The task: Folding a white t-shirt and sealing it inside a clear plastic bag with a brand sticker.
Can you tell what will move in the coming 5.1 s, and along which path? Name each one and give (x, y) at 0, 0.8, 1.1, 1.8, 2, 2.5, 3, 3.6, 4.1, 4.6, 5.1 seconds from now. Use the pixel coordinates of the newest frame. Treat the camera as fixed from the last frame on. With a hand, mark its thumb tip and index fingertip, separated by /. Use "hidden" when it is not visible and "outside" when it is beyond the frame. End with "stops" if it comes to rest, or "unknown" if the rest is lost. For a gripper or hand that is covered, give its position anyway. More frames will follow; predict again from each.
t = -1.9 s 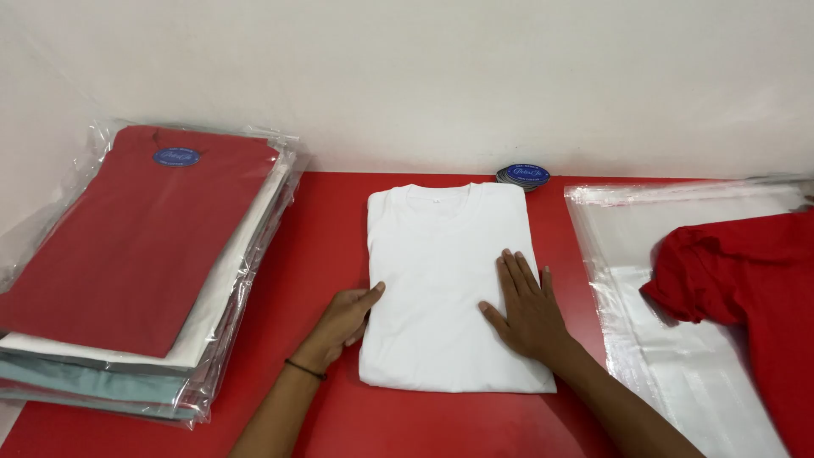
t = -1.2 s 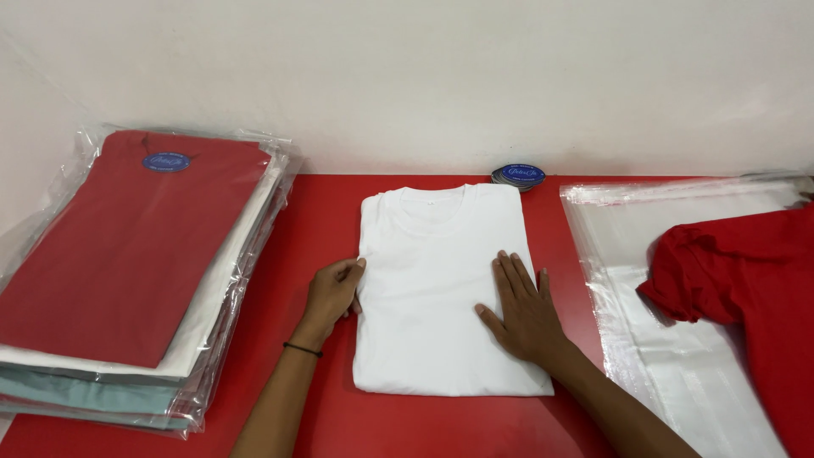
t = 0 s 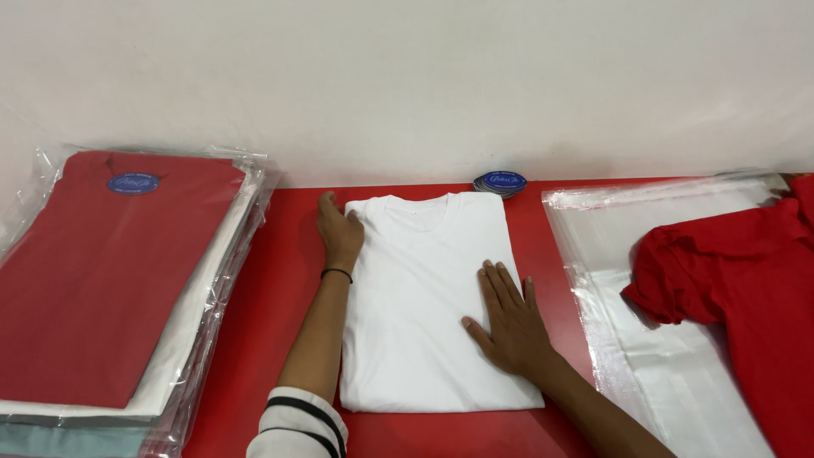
white folded t-shirt: (434, 303) (435, 306) (430, 313) (429, 313) (429, 313) (425, 312) (429, 310) (424, 311) (424, 310) (434, 329) (434, 328)
left hand: (350, 212)/(330, 194) (384, 244)/(366, 221) (364, 249)/(352, 229) (351, 218)/(328, 209) (357, 211)/(350, 210) (358, 201)/(345, 208) (389, 224)/(375, 205) (379, 258)/(358, 234) (441, 353)/(429, 301) (345, 288)/(342, 258) (398, 315)/(394, 274)
right hand: (463, 317)/(479, 275) (474, 324)/(495, 275) (483, 319)/(497, 279) (502, 242)/(509, 241) (496, 237)/(507, 239) (503, 238)/(510, 244) (493, 239)/(508, 221) (478, 253)/(497, 225) (462, 290)/(469, 249) (487, 351)/(505, 329) (469, 337)/(463, 292)

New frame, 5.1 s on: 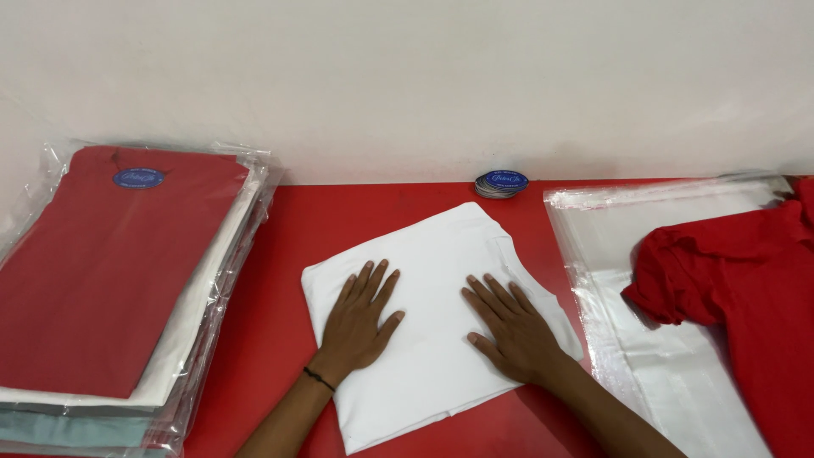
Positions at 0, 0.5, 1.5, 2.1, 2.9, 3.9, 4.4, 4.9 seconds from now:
left hand: (400, 311)/(396, 271) (362, 282)/(355, 248) (428, 343)/(417, 301) (346, 276)/(315, 254) (349, 248)/(339, 237) (317, 330)/(351, 311) (371, 367)/(358, 336) (356, 350)/(366, 353)
right hand: (470, 334)/(465, 289) (502, 339)/(508, 290) (442, 318)/(436, 273) (460, 304)/(472, 265) (495, 235)/(509, 222) (559, 333)/(537, 336) (534, 369)/(525, 342) (534, 357)/(533, 353)

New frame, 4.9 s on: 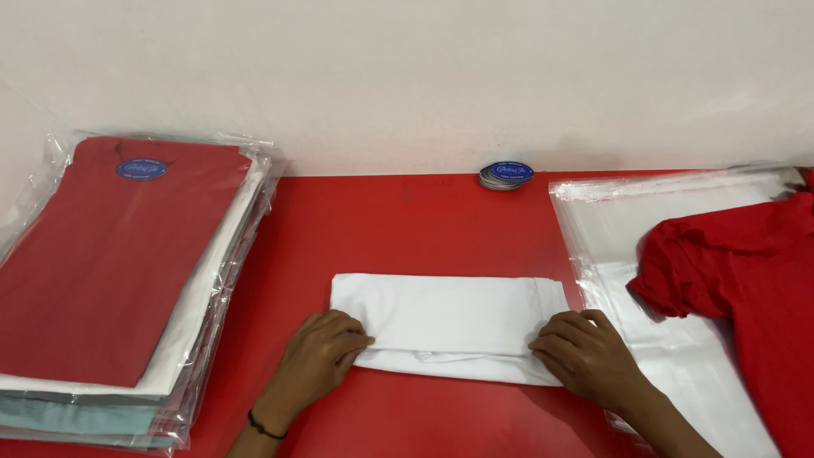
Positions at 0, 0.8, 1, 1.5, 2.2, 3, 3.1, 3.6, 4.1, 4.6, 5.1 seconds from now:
white folded t-shirt: (449, 327) (447, 325) (448, 326) (447, 327) (449, 326) (461, 287) (460, 295) (454, 301) stops
left hand: (358, 343)/(369, 346) (413, 327)/(398, 282) (403, 326)/(381, 279) (370, 337)/(363, 296) (406, 374)/(396, 319) (342, 272)/(337, 268) (350, 274)/(345, 272) (392, 284)/(384, 258) (422, 310)/(417, 270) (370, 306)/(362, 268) (388, 284)/(377, 252)
right hand: (537, 350)/(536, 346) (485, 347)/(492, 292) (508, 350)/(524, 292) (515, 403)/(507, 328) (566, 351)/(539, 337) (588, 259)/(600, 223) (572, 265)/(579, 229) (503, 287)/(503, 257) (483, 318)/(490, 268) (535, 308)/(542, 264) (515, 285)/(519, 243)

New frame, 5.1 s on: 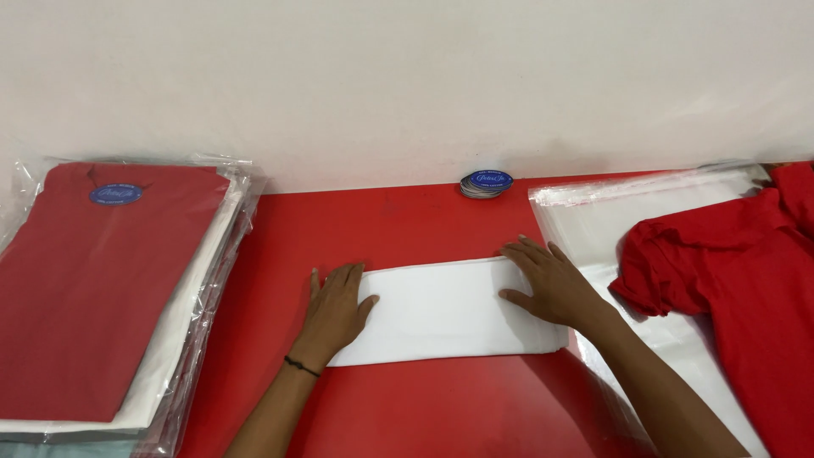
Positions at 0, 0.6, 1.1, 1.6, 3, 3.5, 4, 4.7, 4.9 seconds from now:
white folded t-shirt: (443, 312) (447, 335) (454, 260) (452, 303) (457, 270) (460, 268) stops
loose red t-shirt: (761, 290) (761, 290) (761, 290) (761, 290) (761, 290) (761, 290) outside outside outside
left hand: (374, 298)/(362, 266) (371, 327)/(364, 310) (357, 267)/(363, 261) (404, 307)/(391, 304) (405, 270)/(375, 245) (406, 270)/(377, 245) (430, 275)/(416, 242) (430, 276)/(419, 246) (440, 273)/(432, 245)
right hand: (500, 293)/(502, 251) (505, 316)/(499, 291) (544, 265)/(542, 244) (503, 307)/(509, 285) (505, 273)/(521, 235) (545, 280)/(564, 241) (648, 317)/(664, 312) (783, 272)/(795, 261) (790, 283)/outside

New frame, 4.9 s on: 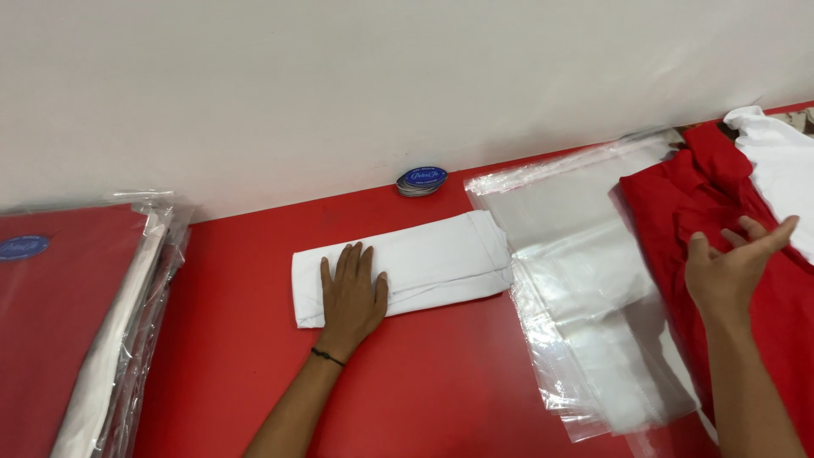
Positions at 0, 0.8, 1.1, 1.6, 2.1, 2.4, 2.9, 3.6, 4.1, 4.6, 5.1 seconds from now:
clear plastic bag: (595, 280) (602, 275) (602, 276) (600, 280) (580, 286) (542, 289) (470, 311) (333, 361) (331, 360) (322, 341) (323, 340)
left hand: (381, 276)/(370, 249) (474, 287)/(474, 264) (517, 278)/(518, 274) (549, 282)/(540, 293) (489, 288)/(487, 295) (463, 297)/(462, 300) (383, 291)/(393, 279) (277, 292)/(267, 267) (357, 367)/(329, 302) (317, 326)/(318, 269) (329, 326)/(341, 275)
right hand: (702, 235)/(796, 219) (625, 267)/(620, 256) (580, 270)/(578, 266) (623, 293)/(625, 267) (645, 285)/(638, 277) (633, 283)/(628, 269) (586, 282)/(593, 259) (459, 322)/(445, 307) (458, 276)/(461, 266) (454, 305)/(449, 287) (448, 305)/(447, 311)

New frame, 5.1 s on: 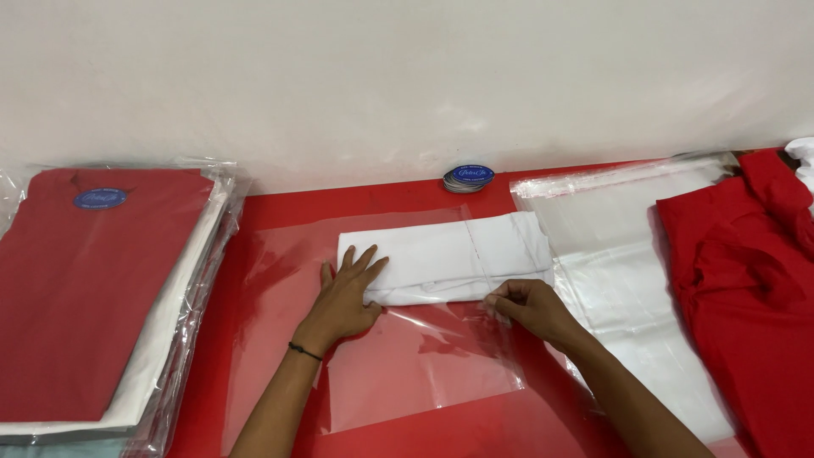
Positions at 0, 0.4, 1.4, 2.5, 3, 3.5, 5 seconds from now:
clear plastic bag: (369, 318) (365, 312) (366, 322) (366, 321) (358, 310) (386, 259) (429, 253)
left hand: (372, 307)/(387, 260) (398, 289)/(407, 258) (465, 301)/(450, 304) (453, 294)/(456, 294) (446, 294)/(447, 293) (392, 257)/(391, 264) (431, 305)/(424, 306)
right hand: (490, 301)/(487, 307) (483, 293)/(479, 307) (462, 326)/(476, 324) (469, 304)/(484, 323) (470, 299)/(463, 303) (514, 291)/(514, 297) (465, 272)/(463, 235)

